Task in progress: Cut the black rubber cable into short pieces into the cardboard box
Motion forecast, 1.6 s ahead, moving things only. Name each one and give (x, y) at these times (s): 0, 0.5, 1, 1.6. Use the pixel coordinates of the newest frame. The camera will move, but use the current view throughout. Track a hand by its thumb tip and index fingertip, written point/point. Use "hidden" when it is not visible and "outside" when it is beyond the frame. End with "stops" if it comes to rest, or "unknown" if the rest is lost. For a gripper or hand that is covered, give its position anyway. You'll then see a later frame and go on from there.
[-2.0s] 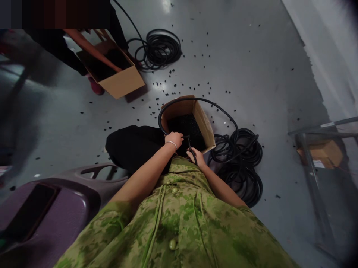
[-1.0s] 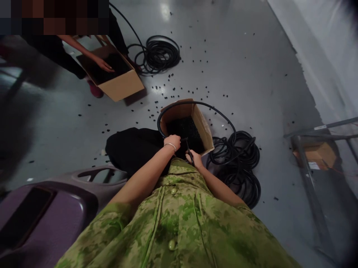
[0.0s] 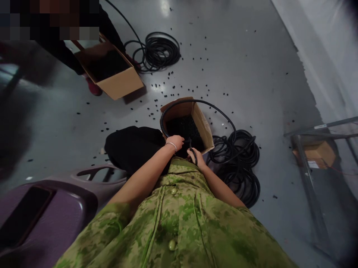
right hand: (186, 150)/(186, 152) (186, 150)/(186, 152) (187, 151)/(186, 153) (190, 143)/(190, 141)

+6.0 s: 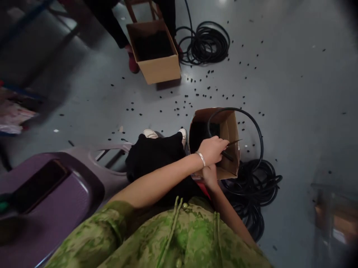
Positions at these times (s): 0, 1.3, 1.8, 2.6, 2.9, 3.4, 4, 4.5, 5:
black-handled scissors: (226, 146) (216, 168) (231, 174) (228, 170) (220, 172) (212, 170) (211, 170) stops
long black rubber cable: hidden (257, 133) (252, 125) (255, 126) (242, 124) stops
left hand: (219, 152)/(225, 148) (219, 168)/(219, 165) (217, 169)/(218, 167) (214, 169)/(213, 167) (211, 152)/(208, 152) (209, 153)/(210, 152) (208, 154)/(208, 153) stops

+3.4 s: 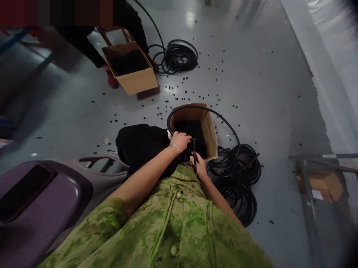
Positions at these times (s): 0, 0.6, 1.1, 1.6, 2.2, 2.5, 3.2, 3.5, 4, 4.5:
left hand: (189, 140)/(191, 140) (189, 142)/(190, 142) (187, 144)/(188, 144) (188, 144)/(188, 144) (187, 144)/(188, 144) (188, 144)/(188, 144) (186, 145)/(187, 145) (184, 145)/(186, 145) (183, 145)/(185, 145) (187, 145)/(189, 145)

